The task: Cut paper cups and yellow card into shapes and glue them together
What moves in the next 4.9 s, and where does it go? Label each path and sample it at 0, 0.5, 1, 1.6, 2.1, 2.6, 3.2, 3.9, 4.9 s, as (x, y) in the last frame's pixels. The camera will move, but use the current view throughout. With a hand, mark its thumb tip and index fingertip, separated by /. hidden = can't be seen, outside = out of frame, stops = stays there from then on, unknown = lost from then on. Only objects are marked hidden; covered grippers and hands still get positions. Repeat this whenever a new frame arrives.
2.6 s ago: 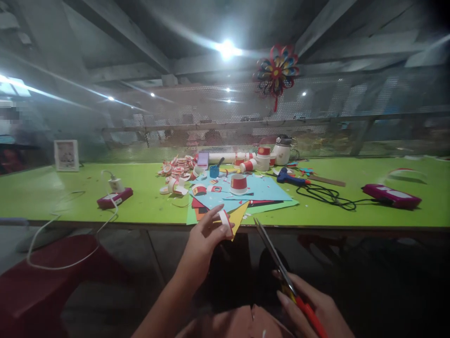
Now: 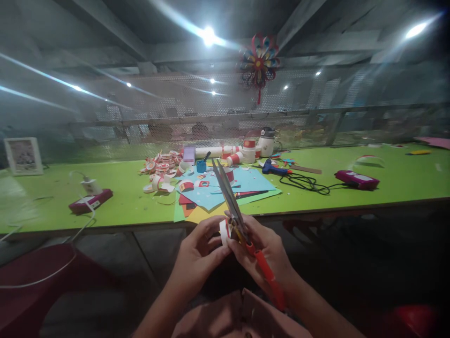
red and yellow handled scissors: (245, 236) (249, 232) (250, 233) (252, 234) (256, 237) (252, 235) (250, 247) (247, 261) (246, 269)
shallow white paper cup base: (225, 232) (229, 236) (230, 237) (226, 233) (219, 231) (219, 232) (209, 226) (202, 226) (196, 223)
left hand: (230, 247)/(225, 220) (232, 251)/(230, 221) (233, 251)/(229, 220) (230, 249)/(225, 219) (219, 238)/(217, 216) (224, 247)/(222, 216) (201, 224)/(204, 209) (207, 232)/(202, 210) (188, 220)/(195, 211)
right hand: (231, 243)/(227, 217) (233, 237)/(230, 214) (234, 237)/(232, 214) (236, 241)/(233, 215) (242, 242)/(238, 228) (238, 239)/(236, 230) (239, 253)/(235, 246) (235, 268)/(232, 258) (238, 278)/(232, 269)

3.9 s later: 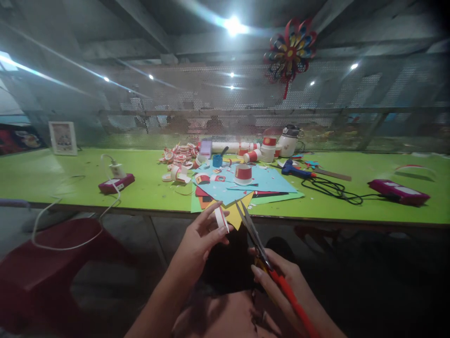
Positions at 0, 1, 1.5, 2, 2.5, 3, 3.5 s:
red and yellow handled scissors: (266, 262) (264, 270) (265, 274) (265, 281) (265, 289) (267, 298) (270, 302)
shallow white paper cup base: (221, 220) (215, 216) (216, 215) (218, 221) (217, 224) (218, 231) (216, 233)
left hand: (227, 226)/(222, 204) (207, 212)/(214, 204) (212, 212)/(213, 196) (222, 226)/(219, 202) (220, 235)/(222, 209) (219, 240)/(225, 218) (216, 241)/(224, 219)
right hand: (254, 267)/(248, 257) (255, 278)/(248, 268) (256, 283)/(248, 273) (256, 289)/(251, 287) (254, 294)/(249, 296) (258, 313)/(255, 315) (261, 318)/(253, 313)

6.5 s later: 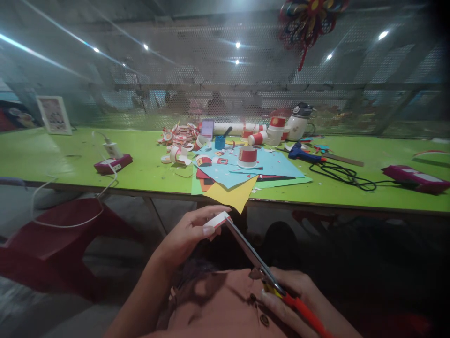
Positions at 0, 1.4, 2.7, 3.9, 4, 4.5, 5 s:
red and yellow handled scissors: (273, 282) (266, 269) (267, 269) (269, 267) (276, 268) (270, 266) (272, 267)
shallow white paper cup base: (217, 223) (223, 216) (224, 216) (223, 216) stops
left hand: (216, 230)/(229, 211) (229, 231)/(225, 204) stops
right hand: (269, 294)/(246, 283) (259, 279)/(249, 267) (265, 284)/(254, 261) (267, 279)/(256, 261) (266, 281)/(255, 267) (271, 276)/(261, 250) (266, 277)/(254, 266)

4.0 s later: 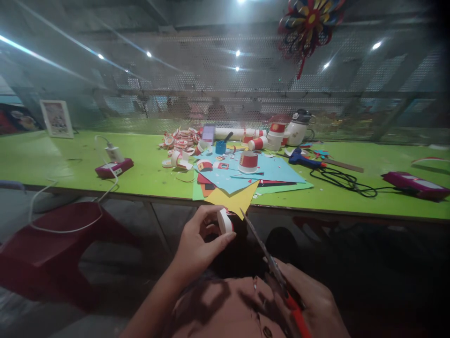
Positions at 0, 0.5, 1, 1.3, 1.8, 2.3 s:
red and yellow handled scissors: (279, 277) (273, 275) (275, 276) (280, 277) (283, 242) (285, 235)
shallow white paper cup base: (225, 223) (226, 224) (225, 226) (226, 229) (237, 247) (233, 246)
left hand: (232, 234)/(225, 212) (232, 234)/(229, 210) (230, 236)/(228, 213) (231, 240)/(233, 216) (244, 262)/(248, 234) (241, 261)/(245, 238)
right hand: (270, 291)/(258, 275) (274, 286)/(263, 258) (269, 286)/(257, 275) (269, 291)/(259, 274) (267, 247)/(261, 227) (268, 243)/(263, 228)

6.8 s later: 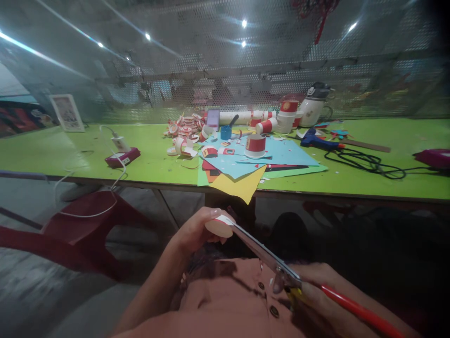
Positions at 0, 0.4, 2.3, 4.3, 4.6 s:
red and yellow handled scissors: hidden (281, 272) hidden (275, 263) (275, 263)
shallow white paper cup base: (220, 225) (221, 215) (223, 217) (223, 203) (223, 203)
left hand: (221, 211)/(234, 229) (219, 206)/(236, 209) (225, 217)/(234, 209) (227, 214)/(226, 189) (227, 214)/(226, 190)

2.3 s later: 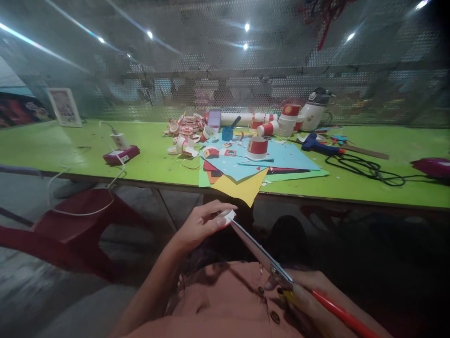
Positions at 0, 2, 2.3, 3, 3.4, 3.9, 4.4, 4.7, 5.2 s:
shallow white paper cup base: (225, 219) (226, 205) stops
left hand: (227, 219)/(236, 211) (229, 216)/(229, 191) (229, 216)/(229, 192) (232, 219)/(229, 193) (236, 218)/(230, 192) (236, 218)/(231, 192) (234, 220)/(229, 192) (232, 219)/(228, 191) (230, 217)/(227, 190)

